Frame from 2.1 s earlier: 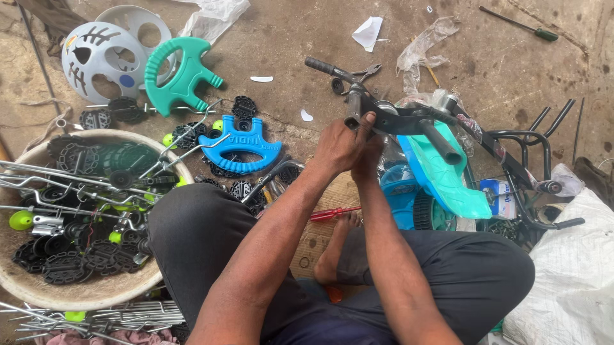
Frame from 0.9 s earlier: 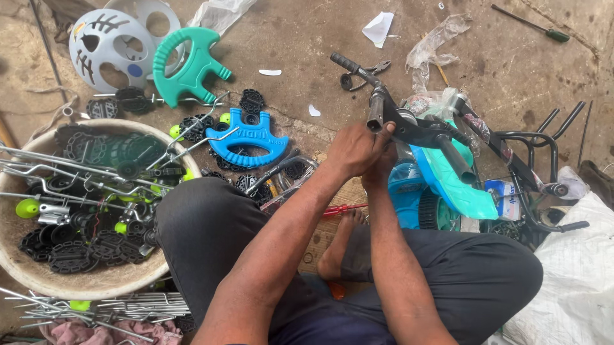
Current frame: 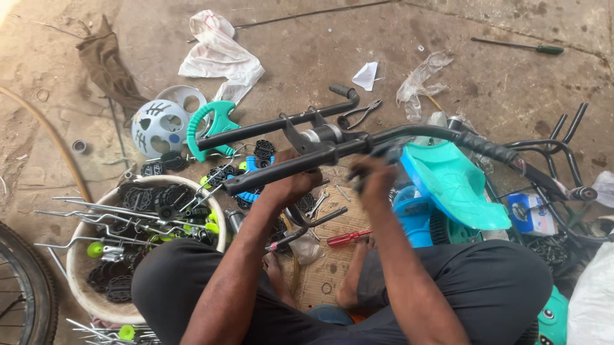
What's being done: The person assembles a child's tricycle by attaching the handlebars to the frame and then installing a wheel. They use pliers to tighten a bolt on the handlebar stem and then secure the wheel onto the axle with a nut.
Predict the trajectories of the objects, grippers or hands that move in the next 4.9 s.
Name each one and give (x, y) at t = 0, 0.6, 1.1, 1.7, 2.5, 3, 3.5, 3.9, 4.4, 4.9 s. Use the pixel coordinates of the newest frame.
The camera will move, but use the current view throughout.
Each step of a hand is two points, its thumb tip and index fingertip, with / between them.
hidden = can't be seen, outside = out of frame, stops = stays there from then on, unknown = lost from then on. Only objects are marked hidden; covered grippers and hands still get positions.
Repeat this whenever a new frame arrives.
black tricycle frame with handlebars: (321, 137) (295, 132) (290, 134) (323, 148) (291, 129) (314, 138) (335, 123) (354, 130) (356, 149) (346, 131)
blue-handled pliers: (379, 159) (349, 155) (359, 159) (366, 165) (394, 161) (381, 168) (429, 157) (460, 137) (418, 137) (415, 214)
left hand: (314, 171)/(317, 165) (316, 168)/(309, 160) (315, 176)/(310, 171) (320, 187)/(316, 176) (309, 173)/(303, 170) (331, 167)/(319, 149) (334, 155)/(323, 146) (333, 150)/(334, 138) (327, 161)/(328, 158) (329, 156)/(332, 140)
right hand: (362, 156)/(363, 155) (333, 181)/(343, 147) (351, 172)/(356, 142) (357, 192)/(347, 177) (370, 170)/(373, 155) (362, 176)/(363, 170) (389, 177)/(405, 167) (432, 169)/(460, 128) (425, 154)/(425, 112) (379, 229)/(388, 218)

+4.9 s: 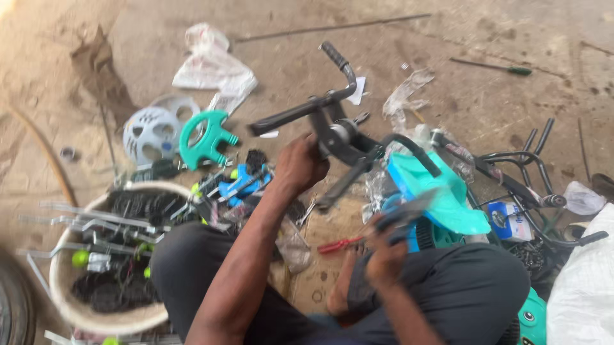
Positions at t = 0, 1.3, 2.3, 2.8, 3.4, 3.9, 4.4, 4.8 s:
black tricycle frame with handlebars: (338, 135) (298, 140) (311, 146) (331, 149) (326, 123) (352, 140) (349, 134) (340, 134)
blue-handled pliers: (403, 215) (378, 177) (343, 175) (361, 176) (384, 177) (436, 192) (434, 189) (437, 177)
left hand: (321, 158)/(325, 143) (317, 164)/(314, 153) (326, 163)/(318, 144) (332, 169)/(332, 157) (319, 147)/(319, 138) (322, 149)/(320, 143) (322, 145)/(318, 140) (316, 143)/(313, 138)
right hand: (370, 230)/(377, 218) (366, 168)/(364, 167) (330, 203)/(333, 191) (332, 198)/(334, 186) (365, 191)/(368, 187) (420, 227)/(432, 186) (412, 229)/(424, 183) (402, 215)/(393, 198)

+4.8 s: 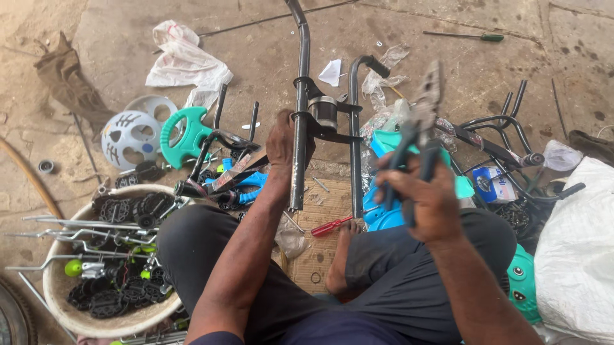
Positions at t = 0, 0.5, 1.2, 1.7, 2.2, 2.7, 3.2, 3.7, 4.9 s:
black tricycle frame with handlebars: (323, 112) (318, 113) (277, 114) (283, 140) (290, 150) (297, 120) (316, 116) (338, 120) (272, 81)
blue-handled pliers: (418, 134) (364, 170) (363, 164) (391, 140) (329, 161) (357, 149) (345, 171) (353, 160) (327, 165)
left hand: (302, 124)/(298, 119) (300, 118)/(295, 116) (299, 126)/(299, 125) (308, 152)/(305, 153) (311, 157)/(308, 147) (301, 140)/(301, 141) (287, 109)/(301, 110) (313, 137)/(317, 74) (265, 76)/(256, 82)
right hand: (389, 176)/(380, 162) (371, 179)/(361, 184) (349, 187)/(366, 147) (358, 162)/(365, 144) (333, 177)/(336, 158) (342, 160)/(343, 153) (327, 179)/(330, 170) (339, 174)/(341, 166) (314, 191)/(315, 174)

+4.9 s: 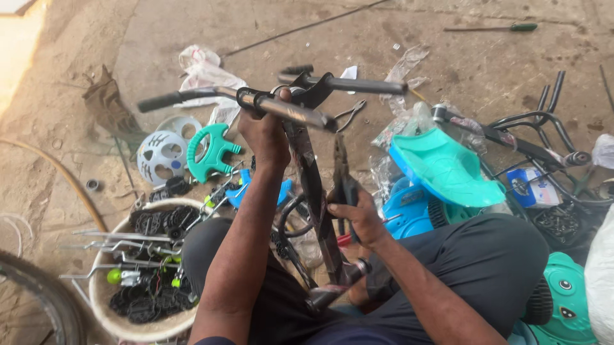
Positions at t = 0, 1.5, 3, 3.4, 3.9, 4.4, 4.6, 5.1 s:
black tricycle frame with handlebars: (288, 101) (317, 116) (327, 112) (327, 80) (345, 139) (322, 110) (305, 126) (300, 133)
blue-handled pliers: (343, 182) (406, 154) (401, 143) (372, 168) (324, 198) stops
left hand: (281, 97)/(273, 103) (306, 106)/(298, 107) (324, 131)/(295, 103) (324, 108)/(294, 63) (337, 165)/(327, 105) (297, 118)/(294, 115) (290, 130)/(280, 126) (309, 156)/(297, 149)
right hand: (331, 207)/(333, 190) (358, 180)/(365, 160) (394, 184)/(371, 174) (358, 184)/(366, 175) (368, 134)/(361, 130) (339, 134)/(351, 108) (333, 139)/(343, 118) (331, 149)/(335, 135)

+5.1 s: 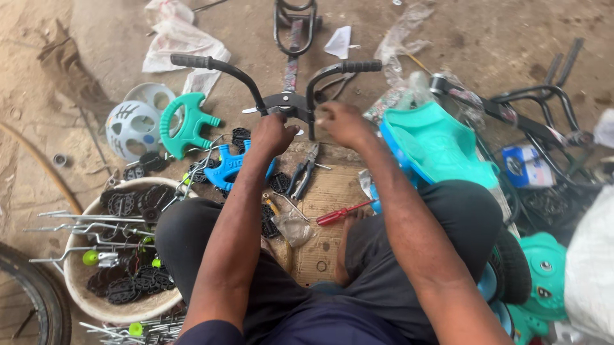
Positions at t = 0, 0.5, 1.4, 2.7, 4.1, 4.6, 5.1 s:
black tricycle frame with handlebars: (287, 103) (300, 114) stops
teal plastic tricycle seat: (437, 145) (447, 155) (488, 175) (544, 152) stops
clear plastic bag of screws and washers: (398, 101) (398, 101) (433, 101) (436, 112) (415, 121) stops
left hand: (297, 129)/(284, 122) (371, 136)/(365, 126) (416, 124)/(414, 117) (425, 132)/(403, 135) (385, 127)/(373, 125) (388, 127)/(377, 123) (385, 129)/(378, 129)
right hand: (319, 120)/(323, 105) (426, 133)/(423, 110) (403, 170)/(405, 170) (451, 150)/(455, 144) (409, 142)/(410, 139) (402, 141)/(401, 134) (400, 151)/(400, 144)

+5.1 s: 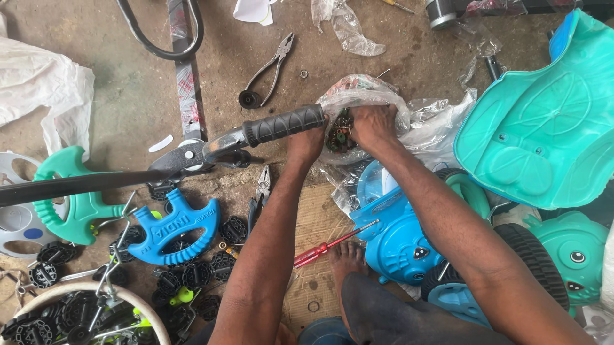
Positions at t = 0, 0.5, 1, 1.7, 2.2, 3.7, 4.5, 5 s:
black tricycle frame with handlebars: (191, 155) (191, 155) (191, 155) (175, 115) (193, 167) (159, 150) (146, 151) (148, 139)
clear plastic bag of screws and washers: (357, 115) (350, 128) (316, 135) stops
small metal screw: hidden hidden hidden hidden hidden hidden (166, 260) (123, 276)
left hand: (327, 116)/(319, 114) (316, 154)/(304, 144) (177, 199)/(159, 201) (173, 175)/(158, 152) (185, 267)/(183, 251) (168, 272)/(143, 202) (157, 278)/(125, 221) (158, 268)/(127, 211)
right hand: (355, 131)/(354, 120) (360, 132)/(358, 121) (356, 135)/(355, 128) (361, 116)/(356, 104) (357, 104)/(354, 96) (390, 57)/(385, 48) (188, 257)/(162, 255) (146, 255)/(83, 278)

